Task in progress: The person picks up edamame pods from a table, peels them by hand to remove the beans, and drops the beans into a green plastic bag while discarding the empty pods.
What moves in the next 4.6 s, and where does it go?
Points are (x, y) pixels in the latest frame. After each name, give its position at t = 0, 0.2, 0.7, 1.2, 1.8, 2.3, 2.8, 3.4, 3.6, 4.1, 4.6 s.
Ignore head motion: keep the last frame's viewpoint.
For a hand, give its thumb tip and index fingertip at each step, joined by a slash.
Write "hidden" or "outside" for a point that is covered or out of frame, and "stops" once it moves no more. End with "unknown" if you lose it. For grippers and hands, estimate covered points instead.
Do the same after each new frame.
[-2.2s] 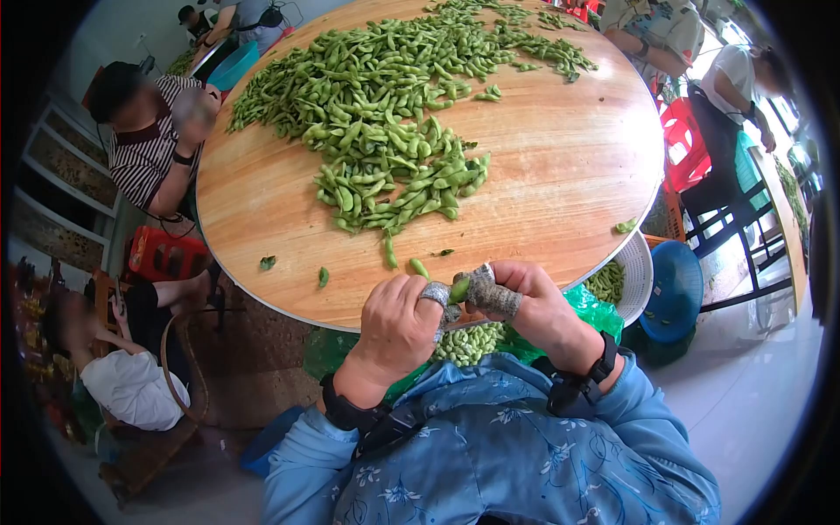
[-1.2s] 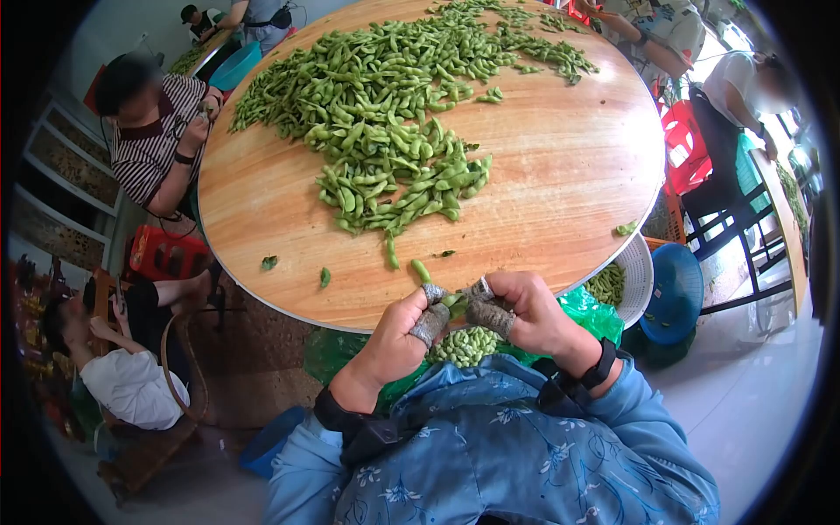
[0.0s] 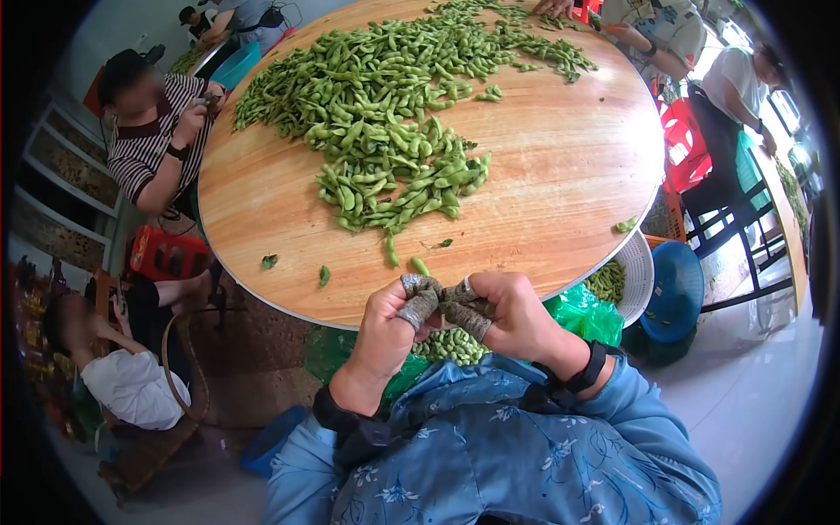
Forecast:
green edamame pod: (442, 303) (440, 310) (514, 269) (592, 222) stops
green edamame pod: (420, 266) (420, 266) (432, 275) (461, 283) (466, 283) (470, 285) (465, 286) (461, 292) (466, 283) (461, 286) (457, 291)
left hand: (433, 294)/(439, 294) (429, 296)/(438, 289) (416, 273)/(415, 253) (443, 303)/(458, 296) (450, 305)/(462, 303) (456, 306)/(466, 303) (449, 302)/(449, 297) (432, 278)/(458, 307) (460, 298)/(469, 302) (461, 304)/(463, 312) (447, 309)/(460, 301)
right hand: (459, 316)/(460, 311) (460, 320)/(461, 316) (572, 242)/(573, 230) (479, 289)/(460, 279) (481, 288)/(461, 286) (487, 294)/(467, 294) (475, 287)/(460, 288) (474, 296)/(462, 291) (471, 297)/(462, 291) (467, 299)/(462, 299) (472, 308)/(466, 302)

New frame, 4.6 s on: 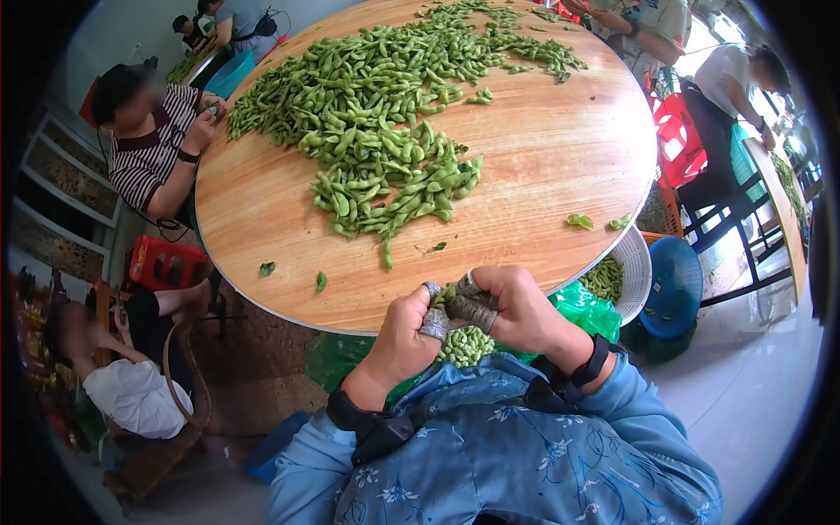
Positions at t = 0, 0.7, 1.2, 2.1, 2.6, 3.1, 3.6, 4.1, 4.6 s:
green edamame pod: (449, 293) (453, 294) (581, 215) stops
green edamame pod: (387, 253) (387, 253) (385, 250) (446, 301) (447, 291) (447, 299) (453, 288) stops
left hand: (442, 311)/(454, 303) (451, 317)/(458, 306) (393, 262)/(374, 256) (440, 308)/(439, 313) (436, 302)/(436, 293) (427, 289)/(447, 310) (434, 311)/(439, 301) (441, 313)/(437, 300) (438, 323)/(434, 314)
right hand: (465, 310)/(460, 304) (463, 306)/(456, 305) (519, 254)/(518, 241) (460, 293)/(447, 303) (460, 290)/(448, 294) (463, 310)/(451, 300) (467, 289)/(454, 294) (464, 295)/(448, 297) (464, 304)/(449, 300)

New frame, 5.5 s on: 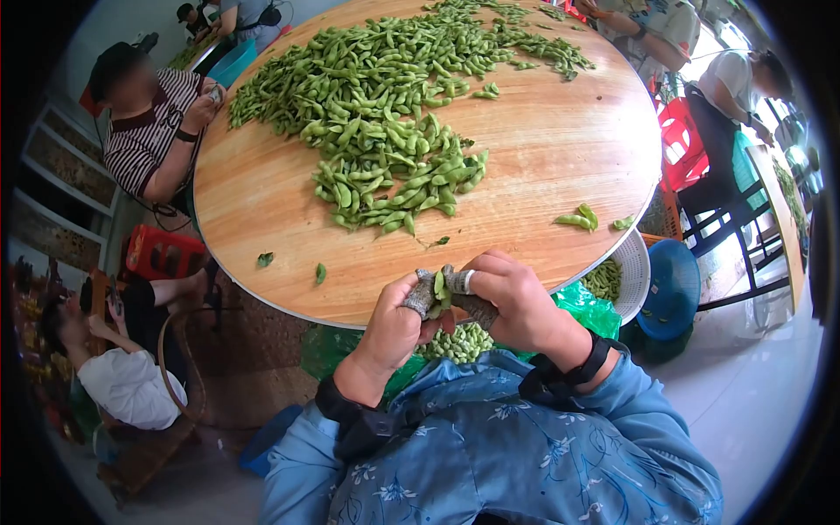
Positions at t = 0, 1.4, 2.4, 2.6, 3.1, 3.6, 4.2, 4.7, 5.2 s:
green edamame pod: (440, 289) (442, 294) (497, 234) (564, 194) (564, 194) hidden hidden hidden hidden
green edamame pod: hidden hidden hidden hidden hidden hidden (467, 279) (466, 285) (447, 291)
left hand: (431, 282)/(451, 287) (422, 279)/(439, 268) (431, 287)/(434, 270) (423, 293)/(425, 287) (463, 340)/(468, 320) (401, 230)/(405, 219) (448, 296)/(450, 280) (442, 304)/(446, 292) (433, 288)/(435, 287)
right hand: (473, 311)/(468, 295) (449, 293)/(452, 284) (516, 230)/(513, 208) (583, 218)/(589, 197) (484, 247)/(468, 227) (576, 244)/(569, 229) (481, 282)/(462, 283) (472, 286)/(459, 290) (468, 309)/(471, 298)

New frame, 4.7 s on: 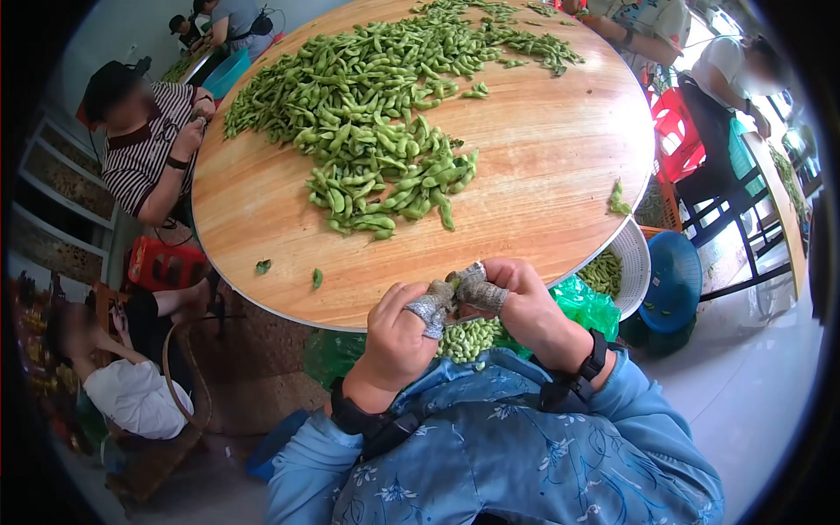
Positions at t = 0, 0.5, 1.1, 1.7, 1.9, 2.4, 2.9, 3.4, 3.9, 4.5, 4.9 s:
green edamame pod: (454, 283) (436, 290) (533, 220) stops
left hand: (434, 304)/(437, 292) (425, 288)/(427, 287) (447, 350)/(460, 340) (391, 226)/(390, 214) (394, 247)/(396, 238) (393, 268)/(383, 259) (426, 294)/(424, 275) (422, 305)/(426, 288) (421, 308)/(424, 293) (436, 305)/(430, 296) (429, 308)/(421, 296)
right hand: (462, 284)/(451, 289) (460, 308)/(462, 296) (551, 238)/(553, 219) (528, 252)/(527, 236) (496, 274)/(494, 253) (476, 283)/(480, 273) (446, 283)/(432, 286) (451, 284)/(435, 288) (451, 287)/(435, 291) (446, 289)/(434, 290) (451, 295)/(436, 297)

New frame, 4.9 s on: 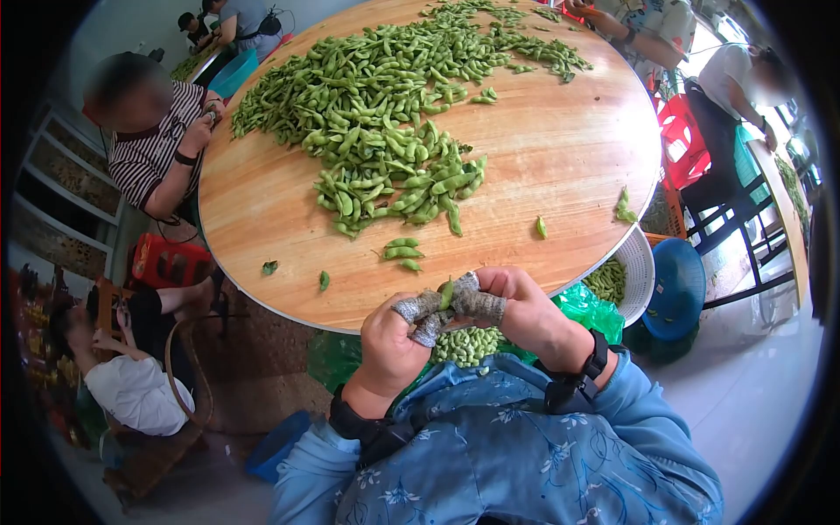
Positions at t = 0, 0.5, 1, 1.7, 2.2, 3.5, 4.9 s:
green edamame pod: (446, 294) (440, 298) (467, 309) (548, 205) stops
green edamame pod: (409, 265) (409, 265) (409, 265) (418, 264) (437, 292) (454, 303) (524, 209)
green edamame pod: (403, 253) (403, 253) (403, 253) (403, 253) (403, 253) (403, 253) (447, 286)
left hand: (436, 313)/(429, 301) (432, 309)/(429, 304) (443, 329)/(446, 318) (410, 269)/(404, 263) (435, 298)/(434, 292) (438, 319)/(443, 306) (439, 301)/(439, 300)
right hand: (459, 301)/(443, 302) (451, 315)/(446, 312) (489, 313)/(485, 302) (473, 302)/(469, 287) (464, 284)/(450, 275) (464, 300)/(455, 302) (469, 290)/(453, 290)

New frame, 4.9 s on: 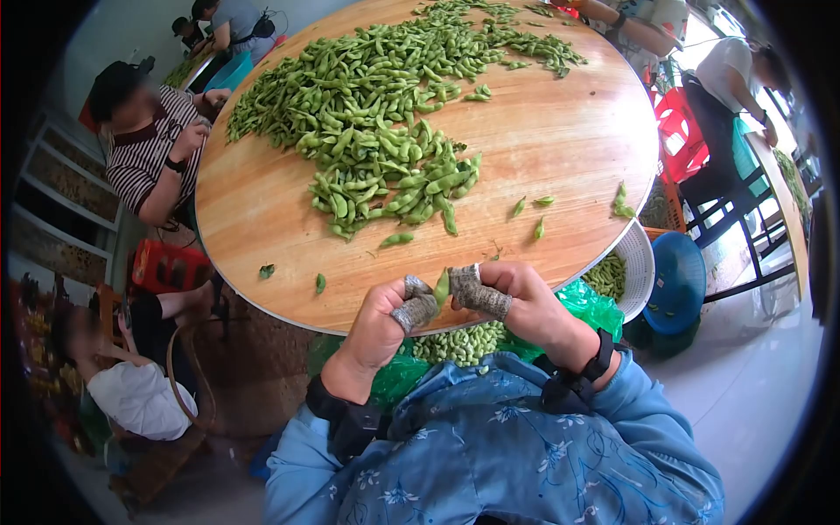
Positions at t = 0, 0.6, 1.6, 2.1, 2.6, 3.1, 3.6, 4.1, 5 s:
green edamame pod: (441, 287) (453, 296) (458, 294) (456, 294) (450, 304) (456, 299) (440, 311) (443, 291) (440, 288)
left hand: (434, 303)/(435, 301) (450, 310)/(450, 305) (443, 311)/(447, 306) (453, 311)/(444, 307) (429, 293)/(453, 309) (441, 322)/(440, 307) (429, 296)/(444, 296) (445, 304)/(454, 300) (426, 306)/(428, 298)
right hand: (464, 291)/(449, 291) (464, 292)/(456, 295) (465, 299)/(454, 303) (467, 297)/(455, 301) (464, 314)/(458, 305) (465, 304)/(456, 304) (456, 317)/(457, 304) (457, 308)/(452, 301) (446, 305)/(438, 304)

